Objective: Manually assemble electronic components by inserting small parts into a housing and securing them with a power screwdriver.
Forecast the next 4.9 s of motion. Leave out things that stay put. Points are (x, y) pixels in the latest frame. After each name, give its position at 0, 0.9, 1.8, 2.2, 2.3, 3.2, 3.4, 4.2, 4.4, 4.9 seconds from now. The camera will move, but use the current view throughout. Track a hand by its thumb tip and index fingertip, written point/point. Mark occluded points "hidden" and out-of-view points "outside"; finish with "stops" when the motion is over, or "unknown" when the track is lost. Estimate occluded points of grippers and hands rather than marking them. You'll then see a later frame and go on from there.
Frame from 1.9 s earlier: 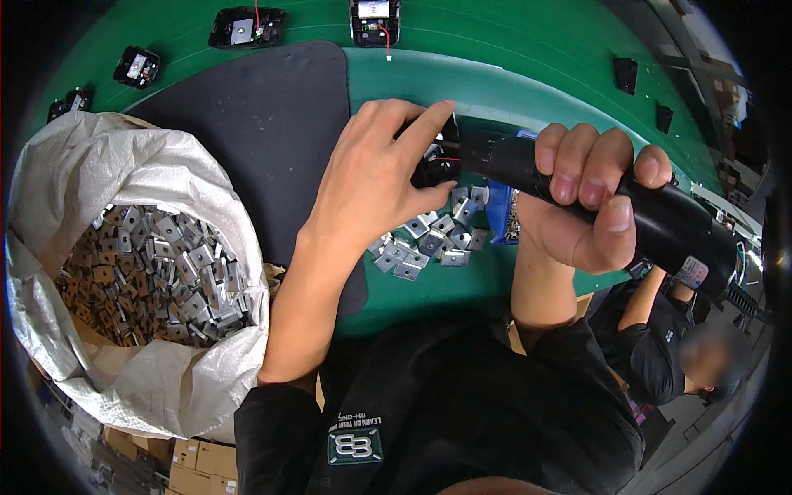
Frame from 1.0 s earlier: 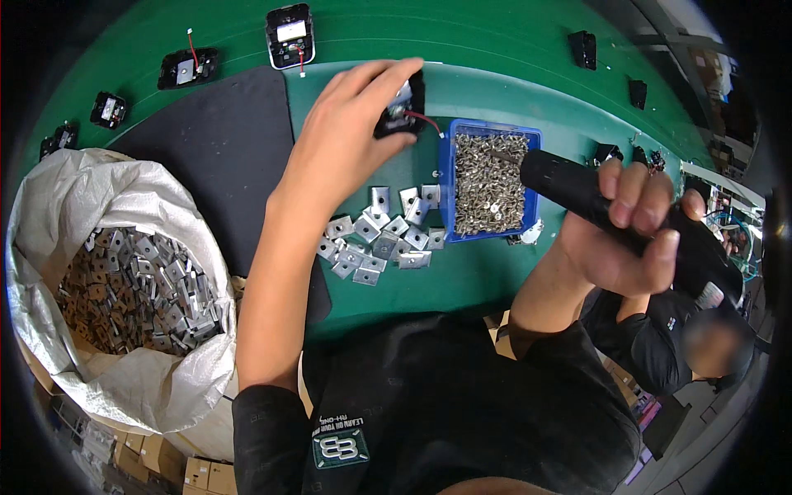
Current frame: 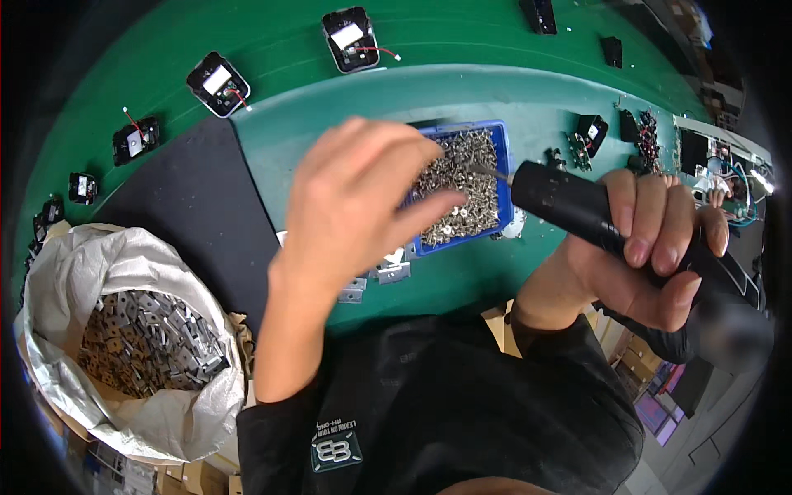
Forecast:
black electric screwdriver: (625, 225) (627, 250) (625, 279) (619, 281) (616, 279) (615, 273) (626, 277) (652, 273) (657, 261) (650, 260)
black plastic housing with wires: (538, 14) (538, 14) (538, 14) (538, 14) (538, 14) (538, 14) (538, 14) (538, 14) (538, 14) outside
square metal plate: hidden hidden hidden hidden hidden hidden hidden hidden (498, 3) (439, 42)
left hand: (442, 190)/(436, 149) (460, 200)/(462, 178) (466, 231)/(464, 197) (455, 256)/(454, 205) (429, 278)/(412, 192) (372, 224)/(362, 184) (369, 222)/(360, 203) (509, 7)/outside (496, 2)/outside outside
right hand: (680, 303)/(717, 250) (674, 333)/(713, 285) (664, 377)/(703, 337) (647, 381)/(693, 349) (644, 383)/(691, 347) (640, 354)/(685, 319) (644, 358)/(690, 321) (634, 335)/(655, 279) (644, 331)/(663, 277) (647, 327)/(670, 269)

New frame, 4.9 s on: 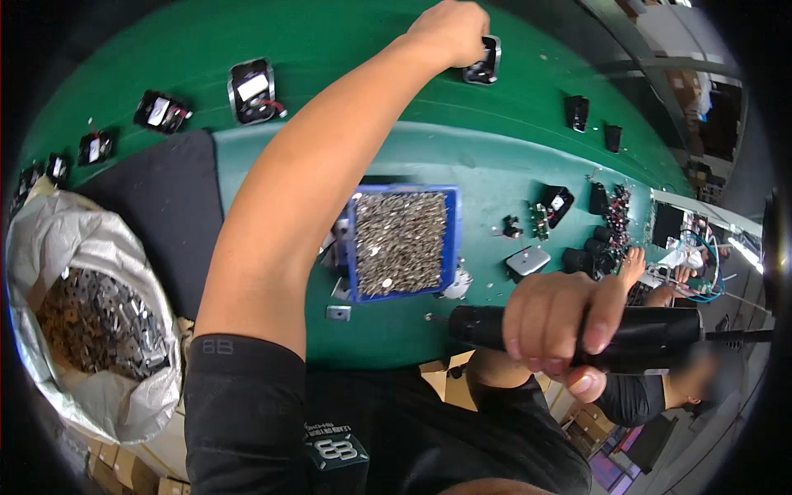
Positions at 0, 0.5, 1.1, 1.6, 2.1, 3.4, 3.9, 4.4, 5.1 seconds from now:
black electric screwdriver: (579, 337) (539, 338) (430, 208) (406, 208) (392, 218) (530, 306) (535, 347) (536, 367) (534, 350)
black plastic housing with wires: (483, 59) (294, 187) (297, 186) (297, 184) (300, 184) (296, 88) stops
square metal plate: (419, 99) (309, 171) (306, 173) (305, 174) (308, 174) (295, 85) stops
left hand: (485, 44)/(481, 37) (311, 164)/(309, 123) (328, 215)/(311, 137) (329, 213)/(310, 141) (325, 212)/(313, 141) (362, 227)/(350, 199) (382, 236)/(388, 213) (380, 256)/(398, 235) (313, 248)/(322, 206)
right hand: (568, 401)/(598, 347) (584, 408)/(632, 350) (456, 220)/(511, 131) (430, 224)/(467, 156) (377, 240)/(447, 164) (560, 355)/(627, 300) (572, 422)/(629, 384) (569, 468)/(628, 434) (572, 433)/(627, 390)

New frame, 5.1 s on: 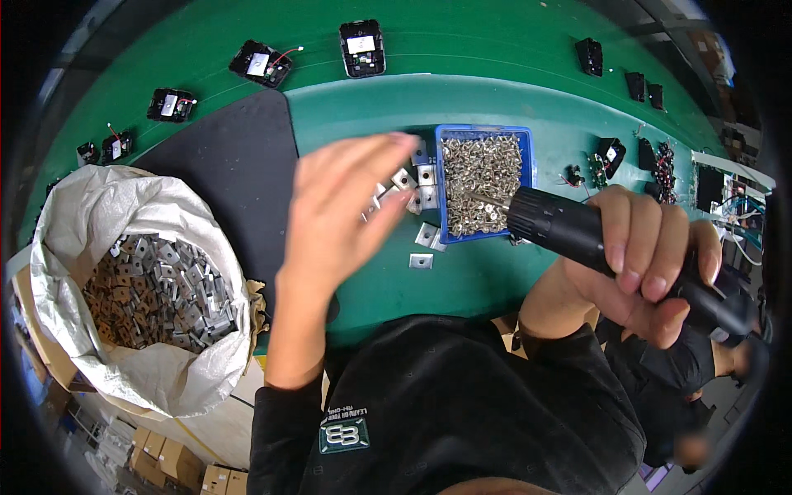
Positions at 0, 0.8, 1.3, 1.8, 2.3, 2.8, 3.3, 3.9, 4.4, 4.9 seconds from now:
black electric screwdriver: (625, 250) (639, 168) (520, 279) (523, 286) (529, 254) (620, 218) (643, 225) (552, 109) (548, 107) (530, 111)
black plastic housing with wires: (590, 57) (590, 57) (590, 57) (590, 57) (569, 49) (447, 67) (386, 131) (397, 127) (395, 126) (389, 125)
square metal plate: hidden (347, 154) (565, 59) (551, 41) (545, 37) (437, 61) (384, 125) (395, 117) (395, 116) (388, 115)
left hand: (396, 194)/(407, 147) (340, 158)/(331, 150) (562, 58)/(552, 49) (555, 43)/(545, 34) (544, 35)/(541, 22) (428, 55)/(421, 36) (370, 159)/(377, 82) (402, 161)/(409, 87) stops
right hand: (669, 330)/(707, 276) (589, 181)/(584, 115) (519, 348)/(508, 290) (530, 345)/(513, 288) (528, 328)/(501, 270) (570, 280)/(575, 221) (647, 235)/(664, 149) (538, 95)/(566, 44) (533, 96)/(559, 43) (480, 98)/(529, 68)

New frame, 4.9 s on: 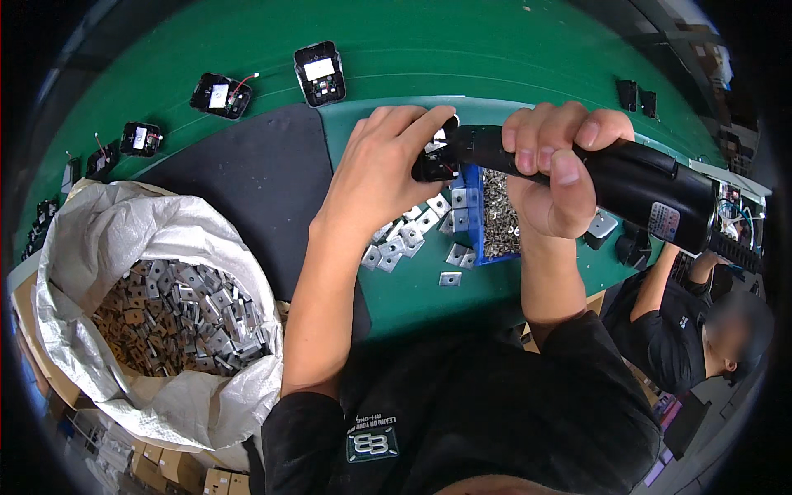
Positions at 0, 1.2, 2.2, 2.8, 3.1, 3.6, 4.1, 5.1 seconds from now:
black electric screwdriver: (592, 173) (638, 221) (659, 266) (658, 264) (657, 263) (652, 254) (650, 259) (732, 361)
black plastic housing with wires: (436, 150) (301, 65) stops
square metal plate: (436, 140) (412, 56) stops
left hand: (436, 182)/(450, 110) (437, 115)/(444, 47) (506, 211)/(511, 199) (506, 210)/(511, 198) (501, 208)/(507, 201) (508, 211)/(530, 185) (402, 212)/(411, 175) (595, 85)/(584, 75)
right hand: (553, 157)/(592, 130) (632, 211)/(659, 177) (681, 310)/(708, 264) (678, 304)/(706, 261) (677, 305)/(704, 258) (669, 283)/(697, 230) (673, 284)/(701, 233) (688, 378)/(722, 331)

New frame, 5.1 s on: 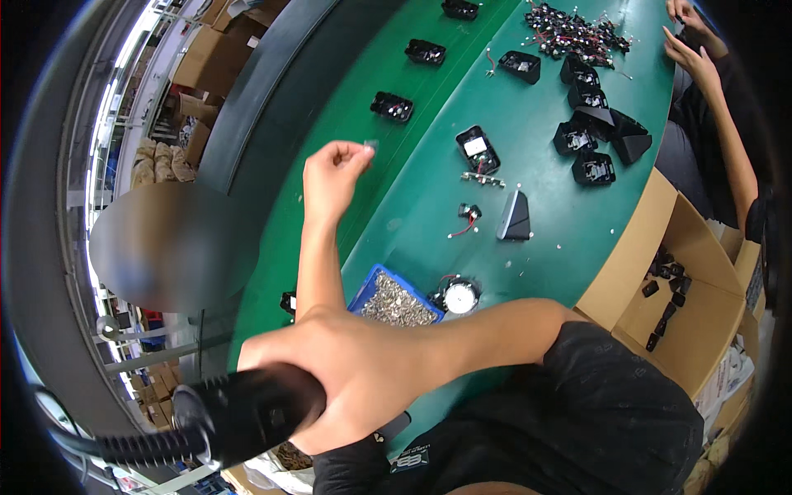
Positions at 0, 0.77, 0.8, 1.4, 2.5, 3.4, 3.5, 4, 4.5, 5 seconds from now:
black electric screwdriver: (247, 415) (259, 415) (258, 409) (290, 292) (300, 342) (338, 314) (334, 314) (331, 316) (340, 324) (346, 341)
black plastic housing with wires: (392, 106) (384, 121) (383, 121) (348, 318) (347, 325) (312, 306) (305, 296) (292, 304) stops
square metal plate: (370, 147) (385, 112) (383, 113) hidden hidden (293, 321) (289, 311) (279, 317) stops
left hand: (365, 152)/(360, 155) (376, 120)/(366, 116) (376, 121)/(366, 116) (347, 310)/(336, 296) (373, 330)/(335, 301) (341, 300)/(301, 282) (332, 289)/(296, 272) (319, 292)/(282, 281) (375, 312)/(360, 306) (371, 327)/(365, 320)
right hand: (297, 429)/(265, 393) (323, 434)/(278, 378) (321, 430)/(277, 377) (298, 335)/(278, 300) (298, 350)/(290, 326) (331, 321)/(304, 282) (330, 320)/(308, 283) (328, 327)/(312, 288) (327, 359)/(294, 316) (321, 398)/(291, 353)

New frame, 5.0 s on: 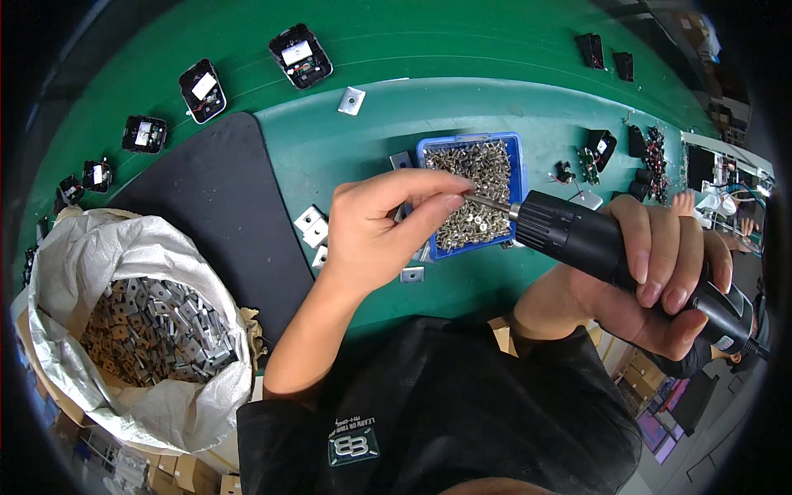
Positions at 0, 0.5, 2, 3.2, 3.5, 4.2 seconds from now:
black electric screwdriver: (629, 257) (631, 265) (639, 281) (677, 135) (708, 225) (727, 379)
left hand: (450, 197)/(458, 183) (443, 210)/(448, 191) (437, 235)/(436, 222) (365, 71)/(360, 66) (377, 39)/(372, 38) (535, 12)/(526, 5)
right hand: (687, 345)/(721, 286) (682, 365)/(720, 308) (670, 368)/(712, 309) (670, 256)/(642, 192) (661, 323)/(682, 229) (667, 385)/(731, 305)

